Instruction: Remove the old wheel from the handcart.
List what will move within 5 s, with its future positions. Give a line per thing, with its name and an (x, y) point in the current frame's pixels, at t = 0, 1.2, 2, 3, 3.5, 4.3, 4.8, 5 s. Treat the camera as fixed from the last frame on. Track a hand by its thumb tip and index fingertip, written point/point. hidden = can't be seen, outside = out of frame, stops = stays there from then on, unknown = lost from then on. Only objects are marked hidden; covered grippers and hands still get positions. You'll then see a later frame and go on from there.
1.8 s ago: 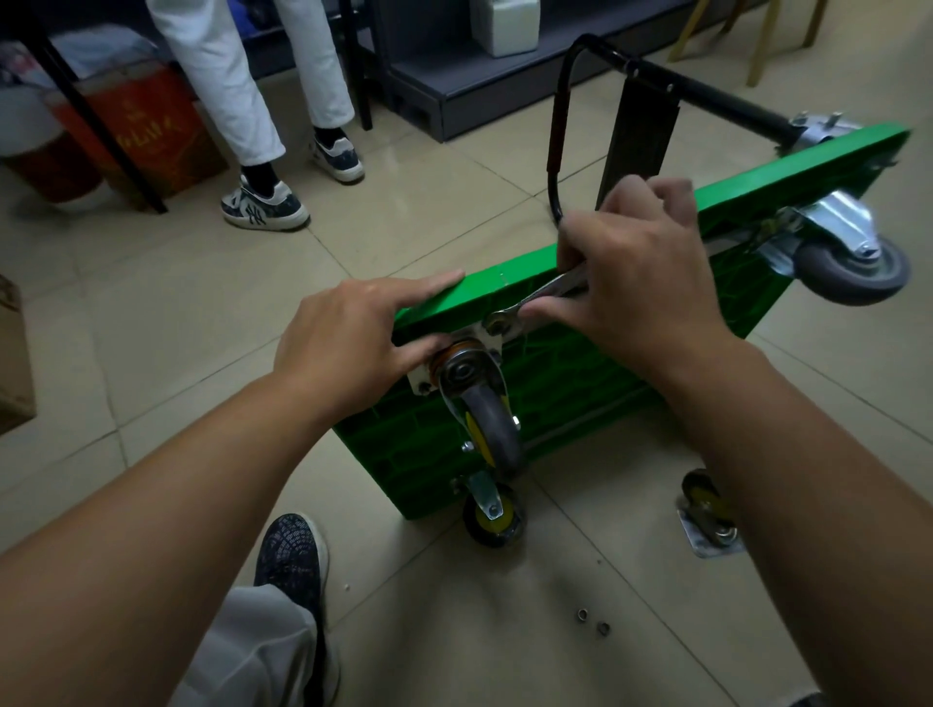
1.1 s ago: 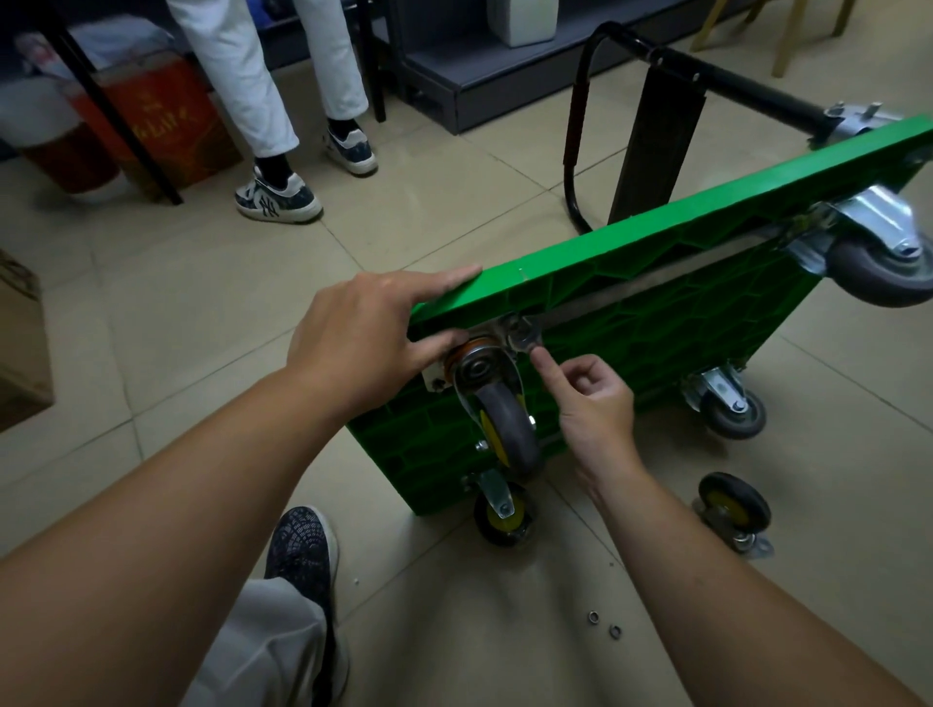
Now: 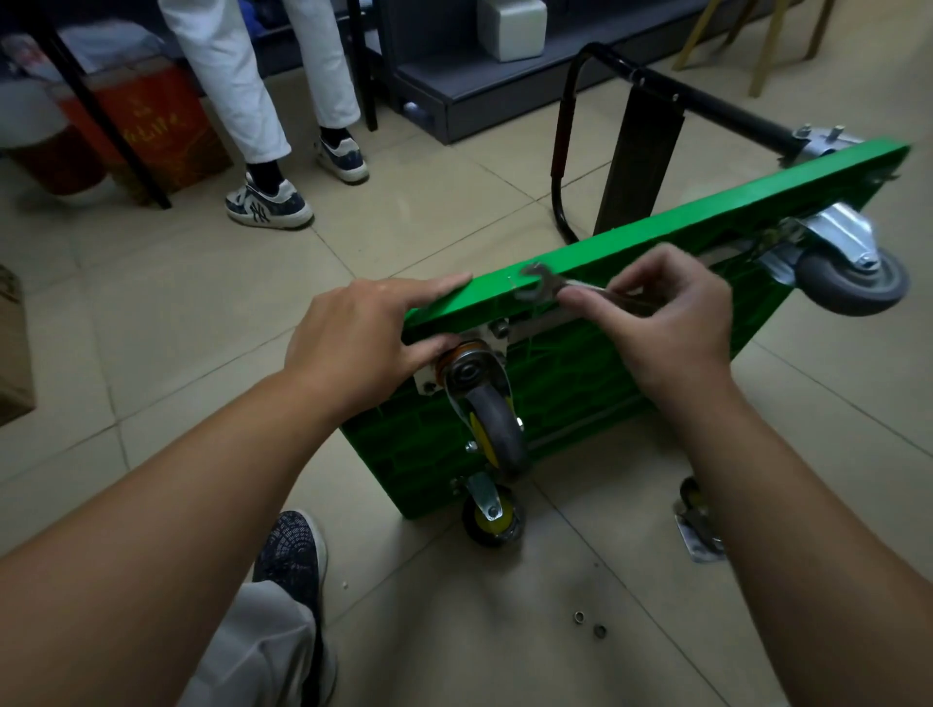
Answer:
silver open-ended wrench: (609, 299) (574, 340) (588, 325) (575, 326) (604, 309) (585, 530) (577, 541) (575, 545)
right hand: (570, 285)/(611, 291) (528, 330)/(575, 336) (581, 301)/(584, 331) (533, 328)/(580, 322) (564, 312)/(616, 301) (589, 548)/(584, 534) (594, 571)/(587, 559) (587, 577)/(585, 566)

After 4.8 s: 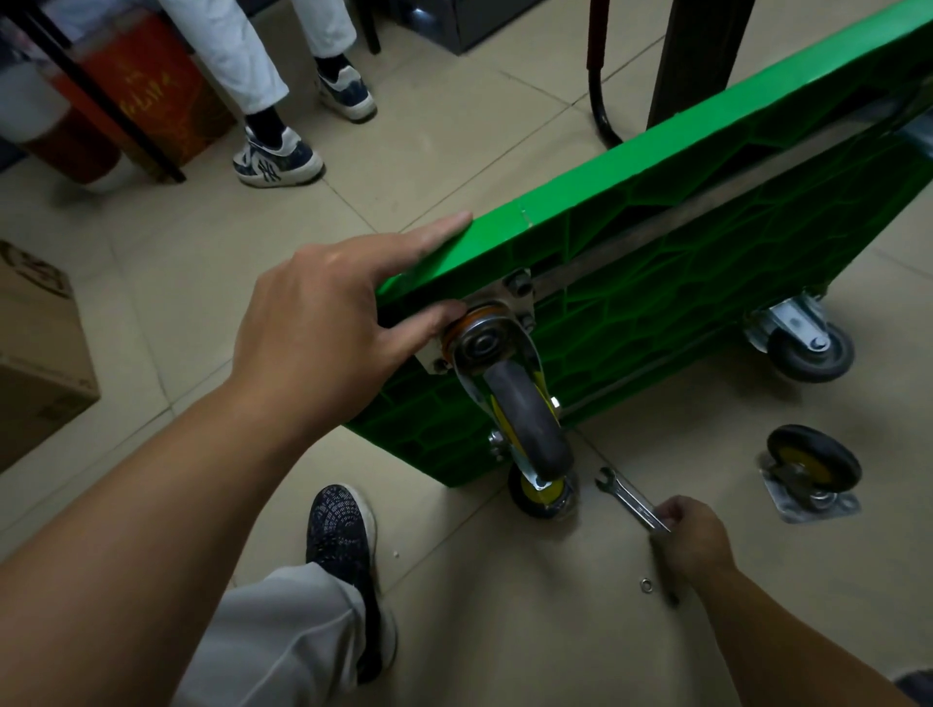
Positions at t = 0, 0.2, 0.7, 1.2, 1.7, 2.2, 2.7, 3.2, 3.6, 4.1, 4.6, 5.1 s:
silver open-ended wrench: (641, 509) (639, 512) (643, 528) stops
small steel hex nut: (520, 283) (520, 283) (520, 283) (520, 283) (516, 290) (508, 297) (509, 293) (503, 299) (500, 297) (508, 297) (507, 300) (657, 490)
left hand: (456, 305)/(459, 201) (461, 305)/(458, 204) (460, 309)/(462, 206) (461, 302)/(472, 185) (461, 295)/(468, 185) stops
right hand: (663, 538)/(654, 526) (655, 544)/(651, 532) (655, 435)/(654, 440) (555, 254)/(574, 319) (519, 278)/(542, 278) (505, 296)/(536, 282) (530, 277)/(529, 315) (508, 291)/(537, 291) (524, 279)/(541, 295) (514, 299)/(537, 290) (517, 300)/(541, 292) (651, 494)/(663, 492)

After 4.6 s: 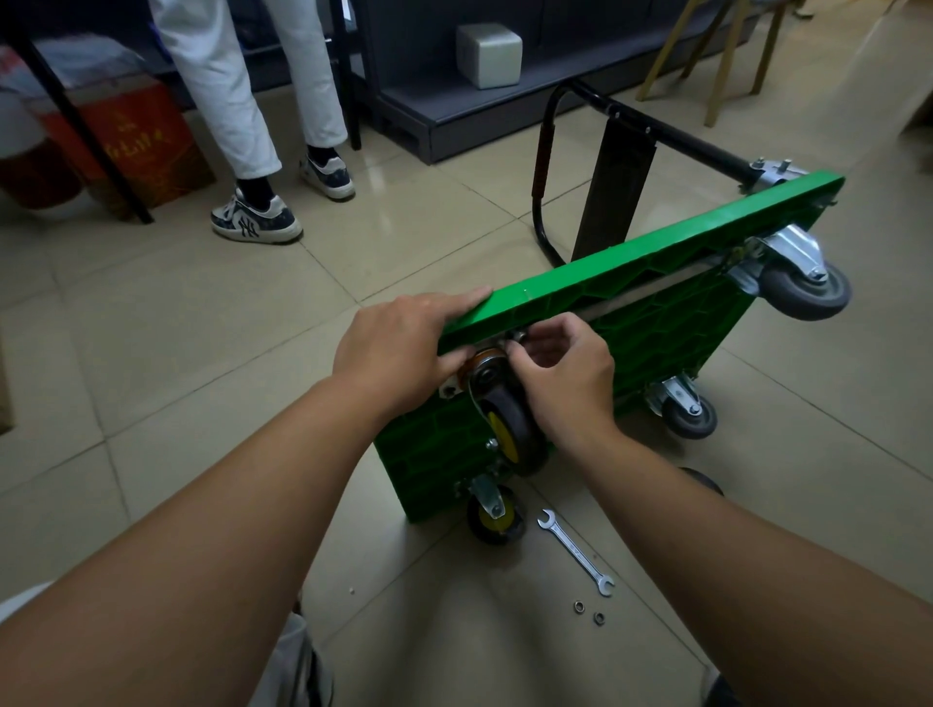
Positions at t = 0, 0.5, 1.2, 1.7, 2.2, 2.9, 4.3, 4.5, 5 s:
silver open-ended wrench: (576, 552) (576, 552) (576, 552) (577, 549) (568, 551) (555, 409) (546, 397) (562, 351) (565, 334)
small steel hex nut: (518, 337) (594, 492) (560, 604) (552, 601) stops
left hand: (479, 336)/(491, 269) (476, 339)/(492, 271) (465, 347)/(482, 280) (472, 349)/(486, 281) (472, 347)/(484, 278) (473, 346)/(488, 277) (471, 344)/(476, 279) (468, 346)/(475, 281) (473, 347)/(487, 278)
right hand: (513, 343)/(529, 338) (587, 506)/(596, 502) (555, 611)/(565, 611) (596, 569)/(612, 566) (577, 582)/(580, 572) (554, 385)/(553, 439) (526, 385)/(540, 405) (539, 356)/(597, 360) (529, 344)/(584, 337)

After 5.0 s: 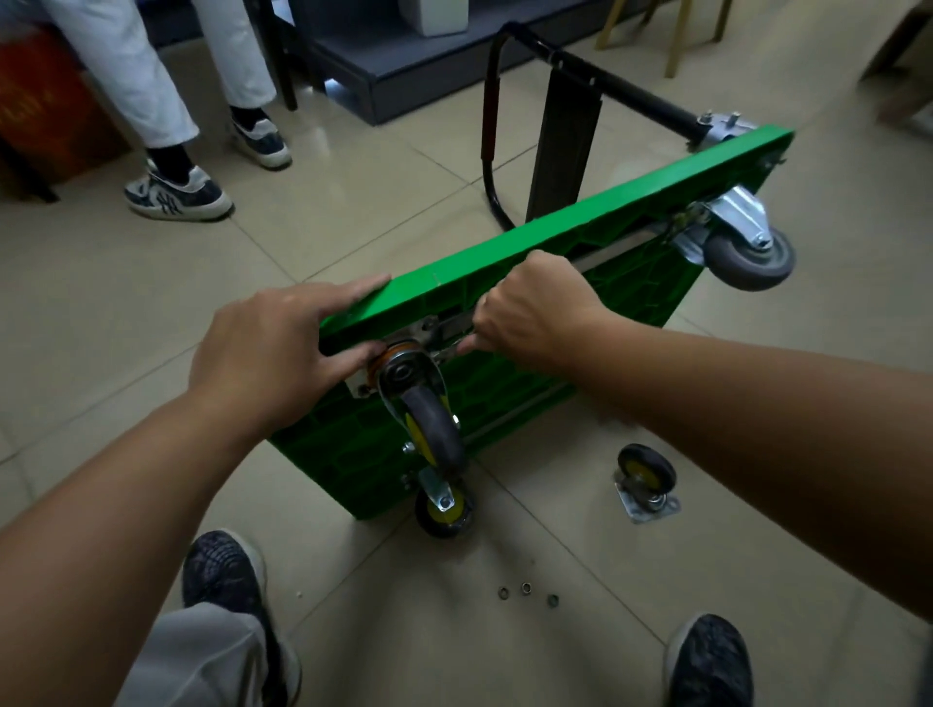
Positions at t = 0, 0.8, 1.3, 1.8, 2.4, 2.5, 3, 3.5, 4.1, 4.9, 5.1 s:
silver open-ended wrench: (488, 324) (464, 409) (440, 411) (504, 334) (558, 318) (543, 333) (460, 413) (482, 378) (539, 331) (463, 406) (468, 401)
right hand: (450, 336)/(510, 326) (458, 384)/(474, 438) (416, 390)/(417, 429) (467, 347)/(535, 343) (555, 302)/(557, 345) (541, 335)/(526, 350) (457, 404)/(450, 417) (465, 374)/(479, 373) (533, 331)/(553, 320) (459, 399)/(467, 404) (454, 392)/(465, 396)

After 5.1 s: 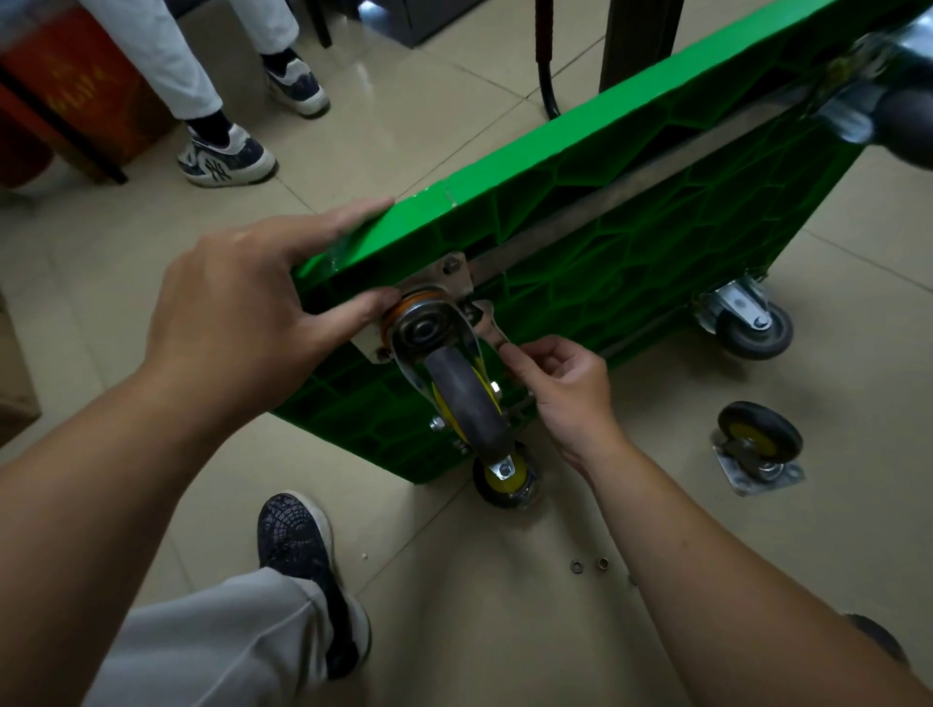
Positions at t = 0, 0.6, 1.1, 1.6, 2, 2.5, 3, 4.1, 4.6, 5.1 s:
silver open-ended wrench: (522, 361) (560, 257) (628, 276) (532, 351) (512, 364) (540, 314) (567, 248) (542, 329) (578, 280) (524, 366)
right hand: (503, 352)/(518, 357) (537, 275)/(573, 243) (605, 271)/(631, 277) (521, 345)/(531, 352) (503, 354)/(514, 360) (518, 316)/(548, 313) (545, 264)/(589, 226) (516, 328)/(546, 327) (552, 300)/(593, 267) (506, 359)/(527, 366)

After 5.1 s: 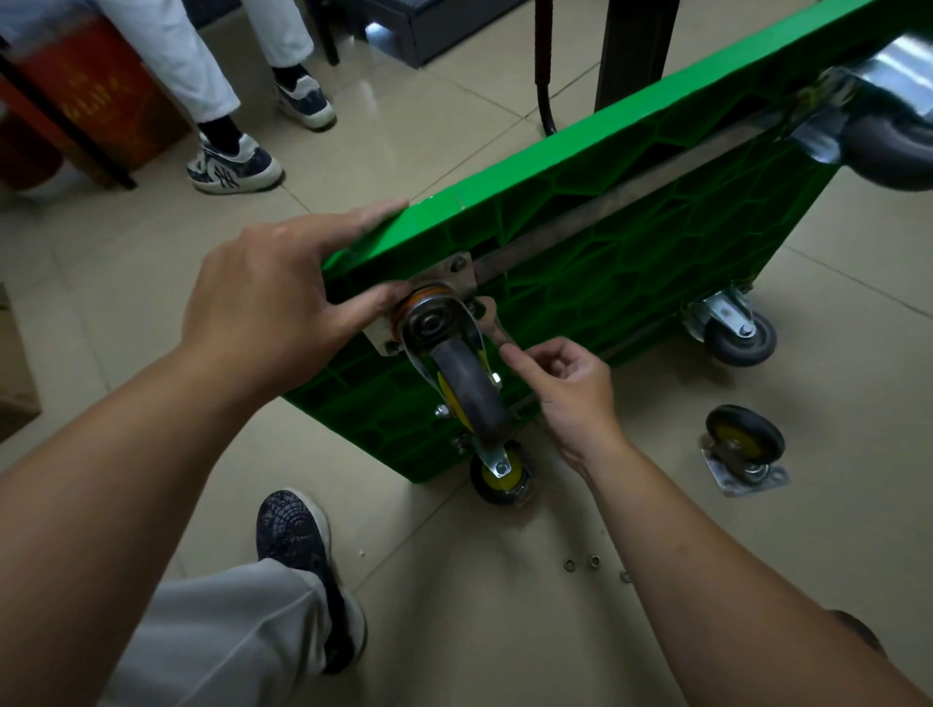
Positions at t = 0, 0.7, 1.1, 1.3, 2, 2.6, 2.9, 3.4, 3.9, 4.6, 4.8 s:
silver open-ended wrench: (520, 361) (518, 363) (551, 266) (563, 279) (503, 367) (505, 367) (549, 269) (596, 305) (495, 372) (554, 285) (561, 299)
right hand: (505, 355)/(524, 362) (496, 352)/(515, 363) (525, 286)/(564, 254) (548, 290)/(586, 266) (493, 357)/(505, 370) (486, 351)/(505, 365) (523, 288)/(561, 257) (578, 291)/(600, 304) (482, 364)/(493, 382) (530, 299)/(573, 279) (542, 314)/(585, 299)

